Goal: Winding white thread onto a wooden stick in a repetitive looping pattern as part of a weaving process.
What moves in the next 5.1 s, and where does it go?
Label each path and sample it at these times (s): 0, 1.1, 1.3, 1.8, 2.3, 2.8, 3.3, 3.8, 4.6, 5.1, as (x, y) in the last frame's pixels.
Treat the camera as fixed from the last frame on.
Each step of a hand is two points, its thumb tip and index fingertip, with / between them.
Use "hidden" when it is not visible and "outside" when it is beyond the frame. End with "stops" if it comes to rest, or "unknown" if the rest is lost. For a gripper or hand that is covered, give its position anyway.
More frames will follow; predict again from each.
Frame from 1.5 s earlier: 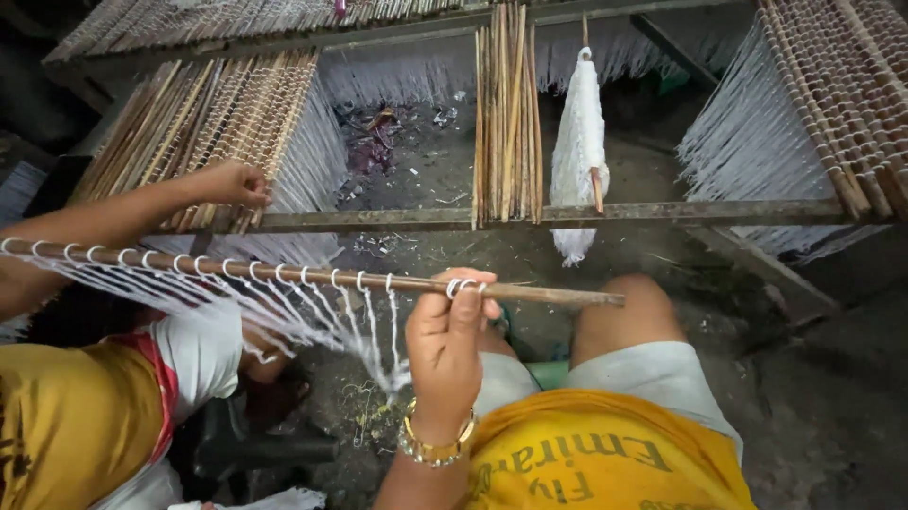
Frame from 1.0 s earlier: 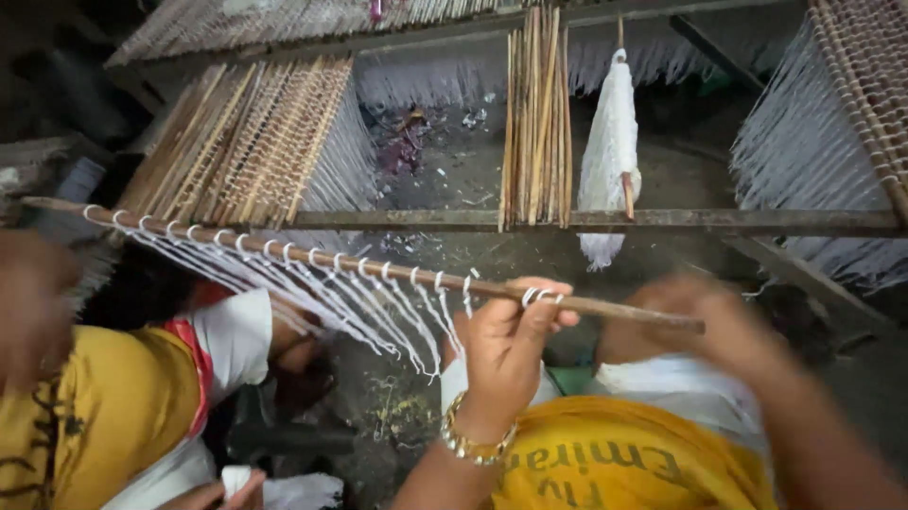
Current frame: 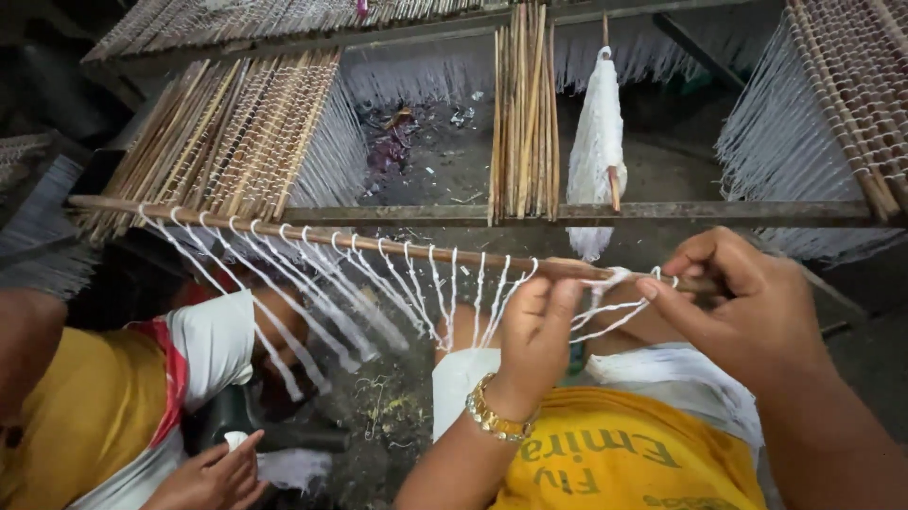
wooden stick with hanging white thread loops: (404, 249) (393, 268) (365, 271) (388, 272) (382, 284) (379, 274) (371, 248) (403, 235) (407, 235) (338, 257)
white thread strand: hidden hidden hidden hidden hidden hidden hidden (652, 337) (639, 330) (634, 325)
white thread strand: hidden hidden hidden hidden hidden hidden hidden hidden (558, 303) (529, 271)
left hand: (574, 283)/(599, 278) (573, 300)/(589, 295) (599, 307)/(605, 303) (596, 315)/(608, 292) (621, 302)/(629, 313) (622, 286)/(632, 304) (599, 286)/(614, 290) (592, 291)/(616, 279) (542, 272)/(566, 265) (507, 268)/(532, 257)
right hand: (647, 286)/(673, 278) (651, 317)/(655, 311) (660, 320)/(648, 316) (672, 328)/(666, 322) (680, 332)/(654, 312) (660, 337)/(671, 316) (676, 330)/(643, 298) (681, 323)/(675, 287) (714, 304)/(715, 292) (692, 319)/(687, 322)

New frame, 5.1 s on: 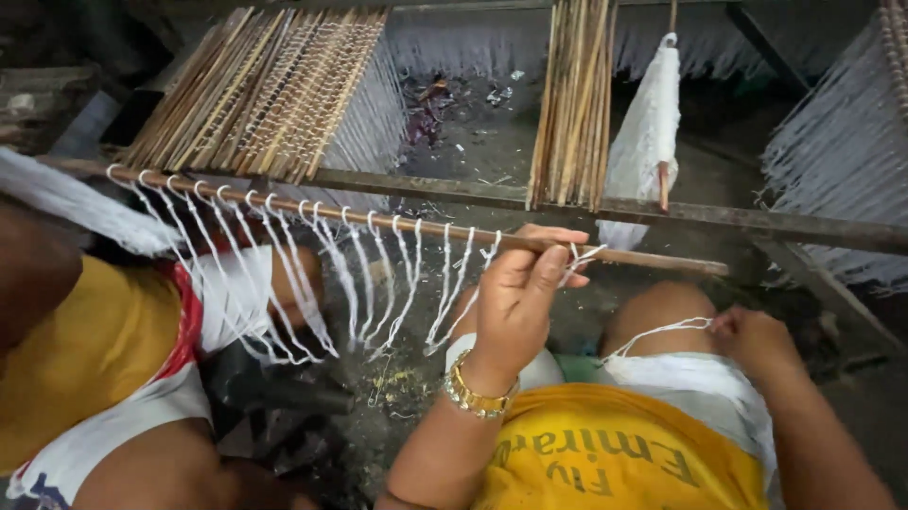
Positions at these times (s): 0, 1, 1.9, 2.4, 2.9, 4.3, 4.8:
wooden stick with hanging white thread loops: (383, 221) (427, 238) (484, 266) (484, 250) (481, 270) (504, 257) (482, 249)
white thread strand: (660, 330) (669, 326) (669, 326) (669, 326) (669, 326) (669, 326) (697, 306)
white thread strand: (579, 259) (646, 267) (776, 223) (752, 217) (841, 138) (640, 180) (640, 180)
left hand: (557, 253)/(583, 245) (597, 253)/(624, 238) (628, 306)/(661, 300) (635, 306)/(674, 307) (603, 319)/(638, 318) (598, 294)/(625, 296) (589, 275)/(614, 272)
right hand: (721, 331)/(715, 334) (681, 283)/(668, 285) (784, 222)/(778, 232) (755, 213)/(757, 212) outside (743, 326)/(736, 316) (752, 277)/(754, 281)

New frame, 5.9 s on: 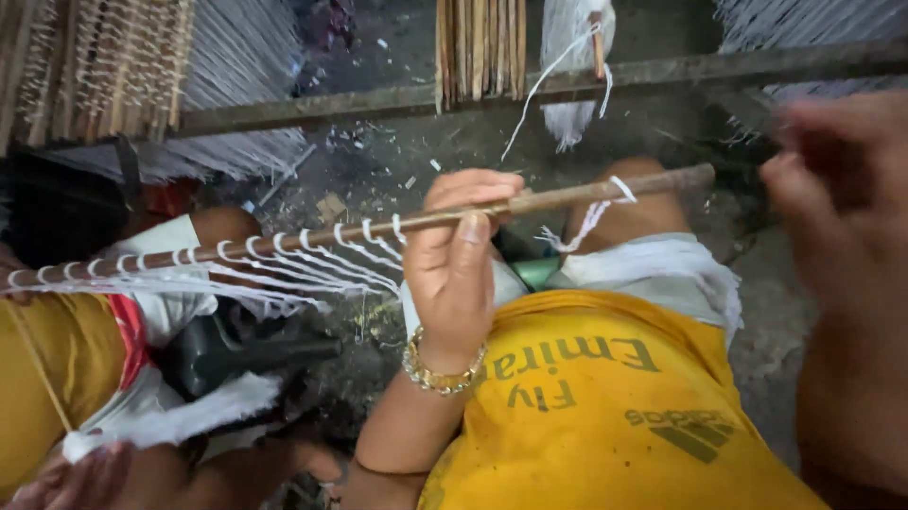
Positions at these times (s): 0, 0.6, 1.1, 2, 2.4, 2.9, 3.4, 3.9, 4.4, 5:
wooden stick with hanging white thread loops: (333, 235) (355, 237) (354, 242) (351, 243) (334, 240) (350, 234) (352, 224) (346, 220) (384, 213) (350, 147)
white thread strand: (593, 214) (576, 220) (568, 225) (572, 230) (581, 220) (645, 230) (635, 237) (642, 243) hidden hidden
white thread strand: hidden hidden hidden hidden (681, 189) (747, 195) (734, 206) (704, 227) (664, 250) (622, 199)
left hand: (477, 214)/(506, 194) (456, 221)/(485, 200) (456, 228)/(485, 205) (456, 229)/(485, 207) (470, 222)/(502, 202) (528, 218)/(563, 202) (526, 215)/(561, 202) (521, 219)/(556, 208) (528, 227)/(553, 217) (586, 219)/(597, 213)
right hand: (773, 162)/(801, 111) (586, 253)/(575, 258) (592, 235)/(589, 244) (579, 253)/(573, 252) (677, 165)/(681, 168) (769, 184)/(774, 178) (748, 211)/(765, 185) (687, 241)/(727, 206) (691, 251)/(652, 234) (614, 230)/(650, 179)

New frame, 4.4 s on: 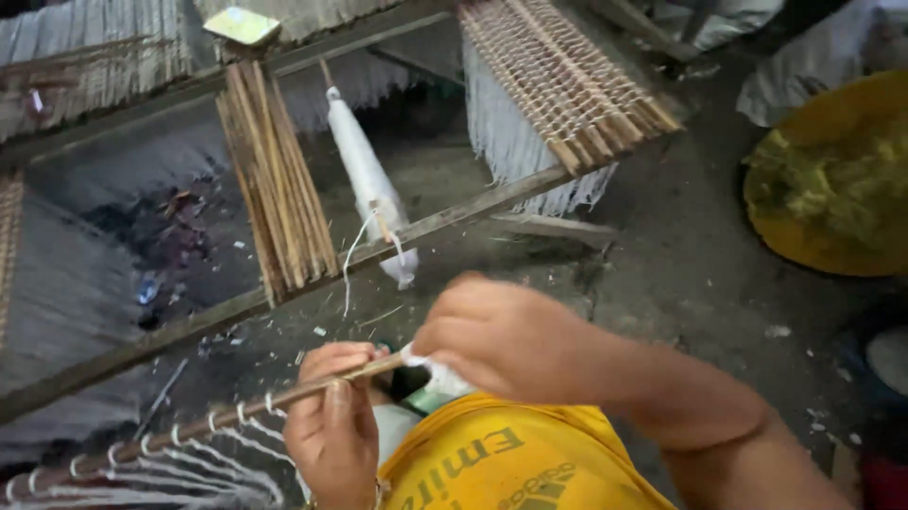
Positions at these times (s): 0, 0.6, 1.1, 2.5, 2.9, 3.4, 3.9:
wooden stick with hanging white thread loops: (199, 425) (171, 378) (119, 377) (79, 390) (97, 428) outside (144, 405)
white thread strand: (423, 361) (411, 329) (433, 317) (372, 330) (285, 350) (177, 419) (328, 354)
white thread strand: hidden hidden hidden (391, 344) (407, 323) (471, 310) hidden
left hand: (339, 381)/(361, 363) (396, 352)/(407, 342) (430, 343)/(432, 333) (382, 352)/(384, 319) (292, 357)/(308, 331) (193, 419)/(206, 405) (345, 349)/(349, 335)
right hand: (432, 357)/(417, 352) (410, 354)/(416, 311) (449, 289)/(429, 284) (442, 306)/(416, 297) (478, 262)/(474, 254) (535, 284)/(519, 273) (394, 341)/(367, 325)

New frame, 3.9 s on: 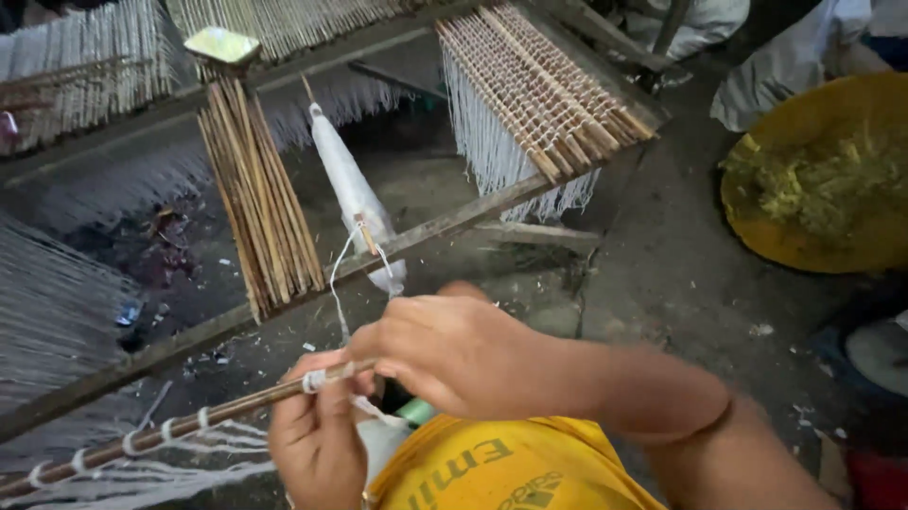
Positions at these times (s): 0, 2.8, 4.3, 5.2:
wooden stick with hanging white thread loops: (121, 448) (457, 7) hidden hidden
white thread strand: (348, 244) (348, 244) (348, 244) (377, 281)
left hand: (333, 376)/(337, 361) (356, 406)/(371, 410) (392, 370)/(391, 363) (369, 274)/(372, 281)
right hand: (382, 367)/(354, 352) (590, 50)/(588, 21) (451, 310)/(469, 310) (391, 290)/(384, 268)

